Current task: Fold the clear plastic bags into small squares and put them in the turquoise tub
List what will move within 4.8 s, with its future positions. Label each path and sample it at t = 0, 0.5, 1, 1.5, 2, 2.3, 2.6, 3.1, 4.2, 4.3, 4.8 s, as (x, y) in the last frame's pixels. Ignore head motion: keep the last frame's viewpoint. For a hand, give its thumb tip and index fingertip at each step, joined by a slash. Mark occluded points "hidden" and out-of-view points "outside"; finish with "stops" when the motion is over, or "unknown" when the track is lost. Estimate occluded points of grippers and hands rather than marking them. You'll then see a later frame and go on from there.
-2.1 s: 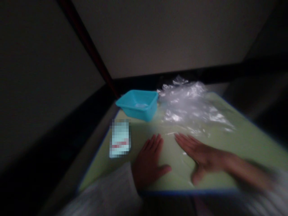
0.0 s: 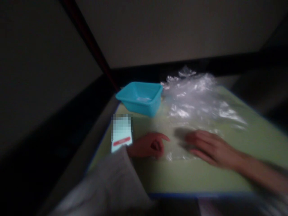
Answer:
clear plastic bag: (184, 146) (184, 146) (183, 146) (184, 145) (185, 145) (184, 145) (184, 145) (184, 146) (188, 152) (188, 151) (188, 150)
left hand: (166, 158)/(169, 143) (165, 162)/(171, 144) (165, 161)/(169, 142) (187, 187)/(193, 157) (186, 194)/(194, 159) (186, 193)/(193, 159) (186, 192)/(192, 159) (188, 209)/(195, 161) (179, 166)/(181, 144) (178, 162)/(180, 141) (176, 158)/(178, 140)
right hand: (192, 152)/(184, 143) (194, 186)/(174, 150) (196, 175)/(181, 141) (197, 172)/(183, 138) (196, 167)/(184, 134) (198, 161)/(188, 131) (199, 177)/(183, 136) (199, 170)/(182, 132) (197, 134)/(188, 125) (196, 132)/(189, 123) (196, 131)/(189, 120)

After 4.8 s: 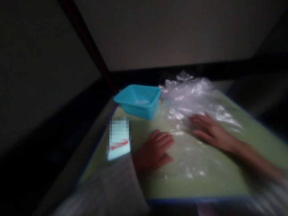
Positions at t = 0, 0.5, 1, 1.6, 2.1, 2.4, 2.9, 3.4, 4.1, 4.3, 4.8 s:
clear plastic bag: (187, 154) (186, 154) (185, 154) (184, 154) (185, 154) (185, 154) (187, 154) (188, 164) (190, 165) (187, 165) (184, 163)
left hand: (174, 162)/(176, 143) (173, 159)/(175, 144) (171, 158)/(174, 141) (171, 158)/(174, 137) (171, 158)/(174, 139) (171, 157)/(174, 141) (173, 164)/(176, 153) (181, 190)/(189, 179) (183, 193)/(193, 186) (170, 152)/(177, 143) (162, 140)/(165, 135)
right hand: (194, 134)/(187, 123) (194, 143)/(184, 135) (192, 158)/(179, 134) (189, 162)/(178, 133) (184, 155)/(175, 130) (188, 144)/(177, 129) (195, 132)/(184, 129) (191, 146)/(179, 138) (189, 154)/(174, 143) (196, 136)/(184, 132) (190, 140)/(180, 128)

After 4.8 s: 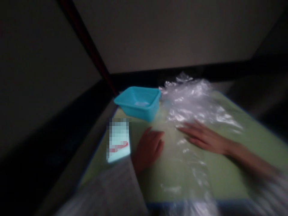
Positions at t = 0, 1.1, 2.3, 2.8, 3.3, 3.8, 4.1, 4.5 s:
left hand: (162, 142)/(165, 137) (160, 140)/(160, 130) (159, 140)/(162, 127) (158, 140)/(161, 127) (159, 138)/(163, 130) (176, 169)/(186, 161) (177, 170)/(189, 164) (158, 135)/(160, 131)
right hand: (191, 141)/(180, 129) (193, 131)/(190, 127) (192, 135)/(188, 129) (200, 127)/(193, 118) (192, 135)/(185, 132) (188, 146)/(177, 138) (187, 140)/(179, 128) (187, 140)/(180, 131)

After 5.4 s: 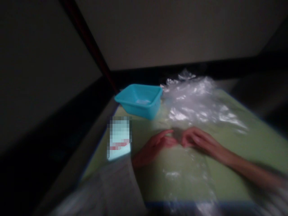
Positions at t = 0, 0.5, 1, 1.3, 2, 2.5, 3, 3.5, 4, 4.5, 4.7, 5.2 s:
clear plastic bag: (185, 167) (186, 167) (187, 168) (187, 168) (185, 170) (185, 170) (185, 171) (184, 167) (184, 165) (186, 163) (185, 152) (186, 138)
left hand: (169, 138)/(173, 132) (168, 138)/(173, 130) (169, 139)/(173, 133) (169, 140)/(174, 134) (170, 141)/(175, 135) (169, 139)/(175, 135) (169, 140)/(176, 136) (159, 131)/(168, 129) (166, 138)/(171, 136) (166, 136)/(173, 137) (167, 136)/(174, 138) (173, 144)/(175, 148)
right hand: (193, 138)/(184, 139) (197, 137)/(188, 142) (193, 138)/(189, 148) (194, 141)/(190, 151) (191, 153)/(189, 163) (194, 159)/(193, 168) (196, 183)/(199, 186) outside/(212, 214) outside/(199, 212) (220, 200)/(223, 212) (213, 167)/(214, 170) (201, 129)/(202, 128)

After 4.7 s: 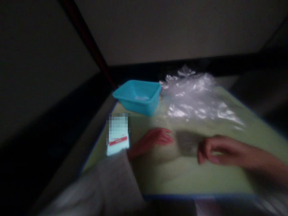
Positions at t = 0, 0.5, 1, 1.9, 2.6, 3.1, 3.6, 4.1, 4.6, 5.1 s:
clear plastic bag: (182, 148) (184, 135) (180, 132) (181, 134) (180, 140) stops
left hand: (165, 132)/(172, 134) (171, 140)/(172, 144) (168, 134)/(168, 140) (166, 142)/(163, 129) (166, 139)/(158, 130) (162, 137)/(164, 130) (159, 141)/(160, 125) (161, 141)/(161, 124) (174, 158)/(175, 135) (174, 164)/(176, 137)
right hand: (209, 162)/(210, 165) (199, 125)/(200, 125) (196, 143)/(197, 137) (193, 136)/(194, 132) (193, 131)/(192, 118) (193, 135)/(188, 127) (194, 132)/(191, 125) (193, 133)/(189, 127) (186, 152)/(178, 130) (189, 157)/(182, 131)

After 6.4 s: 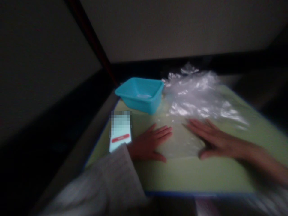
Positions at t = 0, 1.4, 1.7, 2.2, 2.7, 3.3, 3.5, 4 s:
clear plastic bag: (181, 139) (181, 140) (182, 140) (180, 142) (180, 140) (181, 134) (182, 133) (185, 134)

